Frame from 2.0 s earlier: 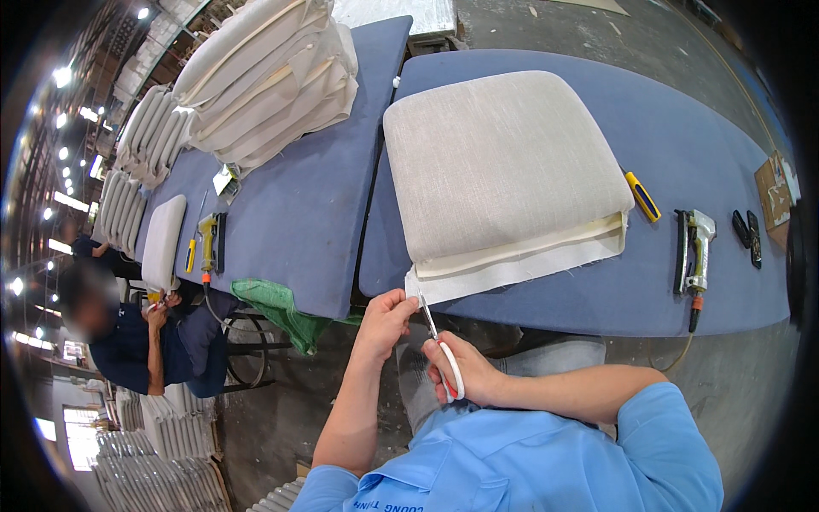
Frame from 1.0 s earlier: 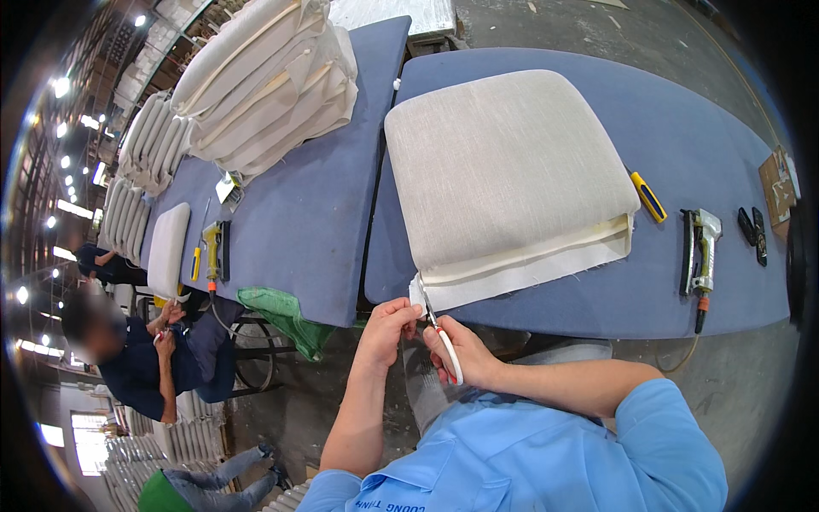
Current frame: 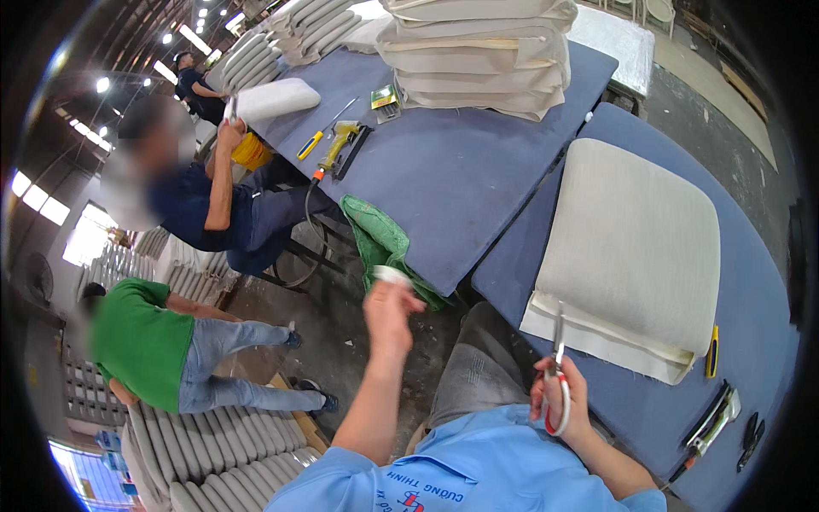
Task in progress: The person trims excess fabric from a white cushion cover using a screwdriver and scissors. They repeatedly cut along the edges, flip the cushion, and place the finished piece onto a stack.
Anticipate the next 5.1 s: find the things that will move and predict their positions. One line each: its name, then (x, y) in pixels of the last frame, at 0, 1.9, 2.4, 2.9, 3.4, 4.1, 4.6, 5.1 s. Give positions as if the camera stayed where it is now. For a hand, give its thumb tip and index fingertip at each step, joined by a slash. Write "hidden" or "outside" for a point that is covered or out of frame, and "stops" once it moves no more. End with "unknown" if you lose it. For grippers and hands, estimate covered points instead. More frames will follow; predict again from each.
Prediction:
scissors with red and white handles: (558, 369) (553, 360) (548, 350) (550, 350) (552, 344) (560, 340) stops
left hand: (400, 282)/(403, 286) (525, 298)/(524, 307) (526, 298)/(525, 308) (524, 299)/(524, 308) (524, 301)/(526, 310) stops
right hand: (544, 374)/(537, 367) (549, 359)/(538, 374) (541, 348)/(533, 361) (544, 347)/(540, 363) (544, 344)/(540, 357) (550, 341)/(551, 357) stops

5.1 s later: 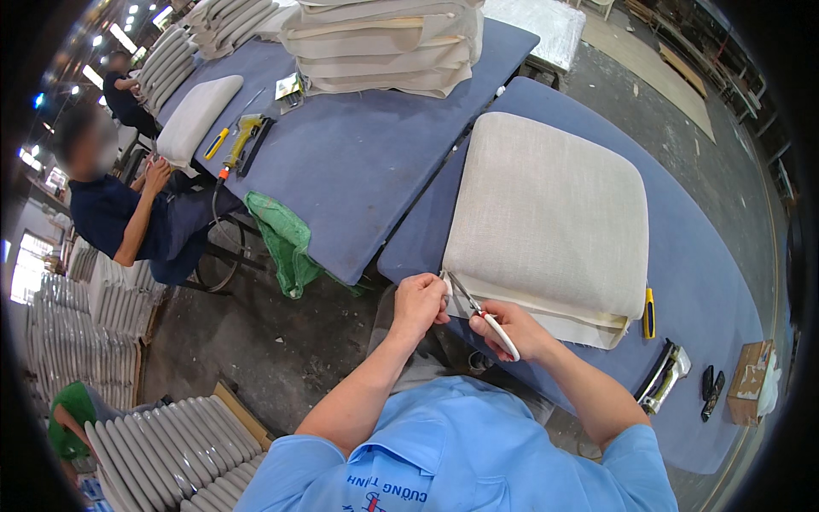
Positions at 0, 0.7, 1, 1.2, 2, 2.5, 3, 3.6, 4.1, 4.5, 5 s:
scissors with red and white handles: (482, 314) (487, 312) (491, 309) (488, 303) (540, 349) (592, 347) (635, 306) (674, 308) (693, 373) (638, 336) (640, 345)
white fabric-covered cushion: (550, 224) (549, 224) (549, 223) (549, 221) (549, 229) (549, 229) (545, 227) (550, 257) (526, 245) (552, 274) (572, 290)
yellow-handled screwdriver: (649, 302) (649, 302) (649, 302) (649, 302) (649, 302) (649, 302) (645, 289) (671, 306) (693, 362) stops
small white fabric scrap: (447, 287) (447, 287) (448, 289) (448, 289) (285, 277) hidden hidden hidden hidden hidden hidden
left hand: (442, 285)/(446, 293) (442, 287)/(446, 296) (443, 288)/(447, 297) (443, 286)/(447, 298) (285, 275)/(290, 277) (264, 252)/(267, 264) (455, 208)/(447, 202) (425, 276)/(423, 264) (422, 211)/(420, 219) (427, 240)/(426, 244) (599, 303)/(618, 285)
right hand: (469, 317)/(476, 332) (474, 319)/(486, 328) (476, 317)/(493, 323) (476, 317)/(493, 314) (533, 362)/(527, 353) (579, 352)/(588, 332) (623, 310)/(635, 301) (668, 317)/(675, 314) (683, 374)/(691, 374) (634, 337)/(643, 335) (634, 346)/(642, 346)

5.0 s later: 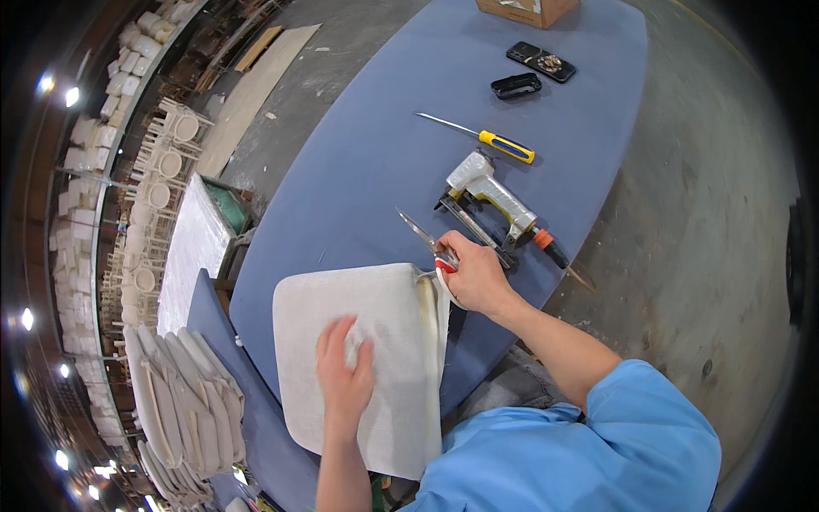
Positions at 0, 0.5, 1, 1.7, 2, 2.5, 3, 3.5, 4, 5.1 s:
scissors with red and white handles: (439, 255) (449, 252) (492, 324) (464, 344) (436, 332) (434, 322) stops
white fabric-covered cushion: (361, 364) (366, 356) (359, 346) (367, 355) (367, 357) (367, 357) (369, 353) stops
left hand: (366, 347)/(350, 322) (410, 287)/(408, 264) (422, 299)/(422, 283) (419, 274)/(423, 260) (432, 270)/(432, 267) stops
right hand: (437, 267)/(442, 248) (439, 266)/(451, 249) (480, 336)/(473, 332) (449, 350)/(454, 358) (422, 336)/(435, 350) (422, 320)/(425, 342) (425, 319)/(422, 340) (426, 311)/(425, 340) (429, 312)/(417, 334) (418, 319)/(417, 336)

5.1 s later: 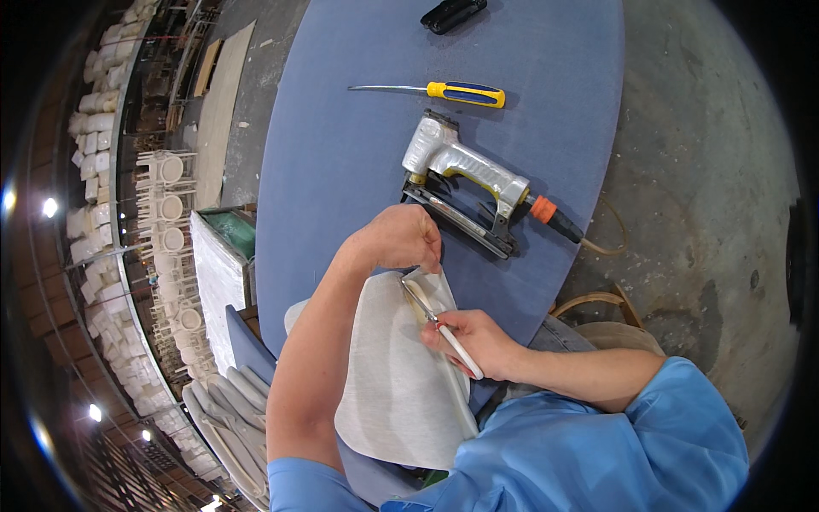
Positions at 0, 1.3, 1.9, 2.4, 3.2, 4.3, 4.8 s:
left hand: (431, 270)/(429, 262) (419, 279)/(419, 267) (424, 272)/(423, 262) (426, 271)/(422, 262) (430, 269)/(424, 261) (415, 266)/(414, 259) (416, 265)/(415, 260)

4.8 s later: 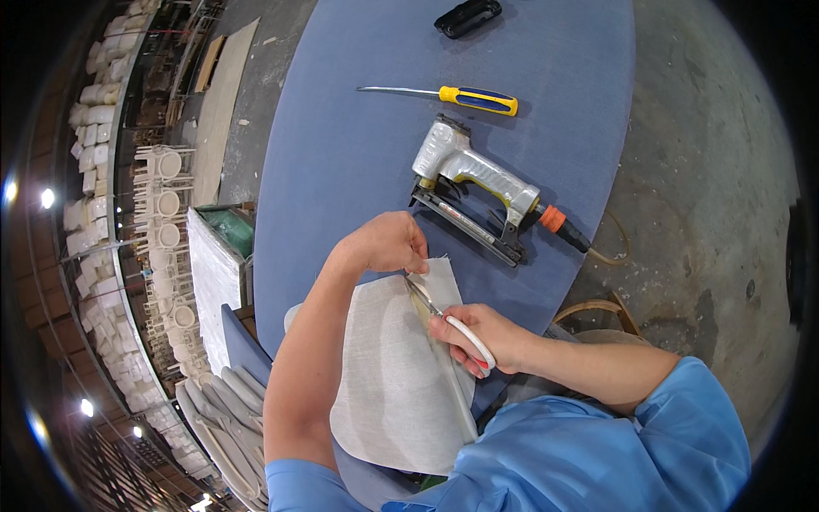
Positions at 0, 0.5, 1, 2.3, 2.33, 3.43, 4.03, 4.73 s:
scissors with red and white handles: (442, 316) (443, 318) (443, 319) (576, 349) (576, 347) (556, 331) (535, 331) (525, 330)
white fabric-covered cushion: (384, 367) (384, 367) (384, 367) (416, 397) stops
left hand: (421, 270)/(419, 265) (423, 269)/(420, 263) (424, 268)/(423, 261) (504, 317)/(503, 306) (503, 317)/(503, 306) (510, 308)/(512, 301) stops
right hand: (426, 321)/(436, 344) (426, 329)/(438, 343) (426, 328)/(437, 340) (565, 377)/(576, 338) (565, 377)/(577, 338) (553, 364)/(564, 327) (531, 364)/(552, 329) (516, 362)/(541, 330)

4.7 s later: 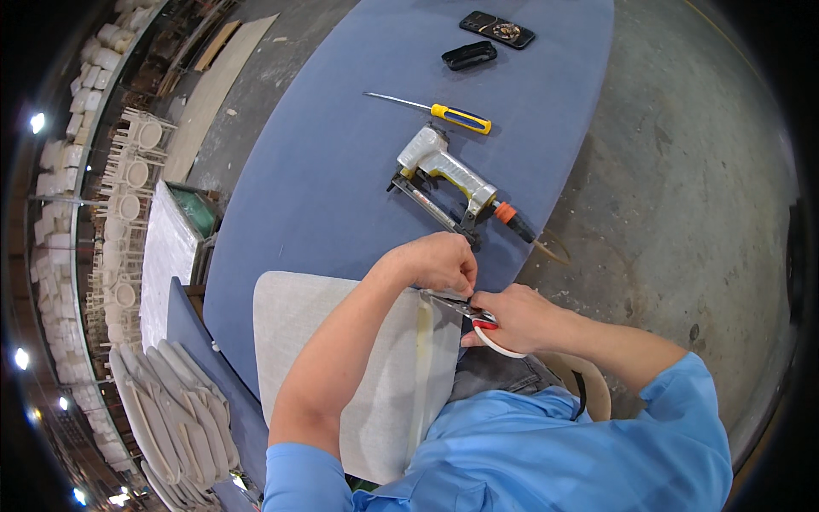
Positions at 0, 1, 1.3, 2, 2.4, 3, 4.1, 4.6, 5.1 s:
scissors with red and white handles: (473, 315) (467, 312) (509, 325) (489, 317) (478, 313) (468, 314) (475, 316) (494, 334) (469, 338)
left hand: (463, 294)/(464, 288) (469, 289)/(468, 285) (398, 242)/(408, 235) (418, 283)/(414, 283) (416, 287)/(409, 284) (414, 284)/(411, 284) (416, 300)/(414, 289) (421, 294)/(418, 294) (422, 297)/(421, 296)
right hand: (464, 342)/(488, 319) (458, 341)/(481, 321) (500, 354)/(512, 326) (483, 346)/(502, 318) (471, 345)/(492, 315) (460, 343)/(485, 314) (465, 343)/(483, 320) (483, 357)/(496, 335) (460, 363)/(485, 342)

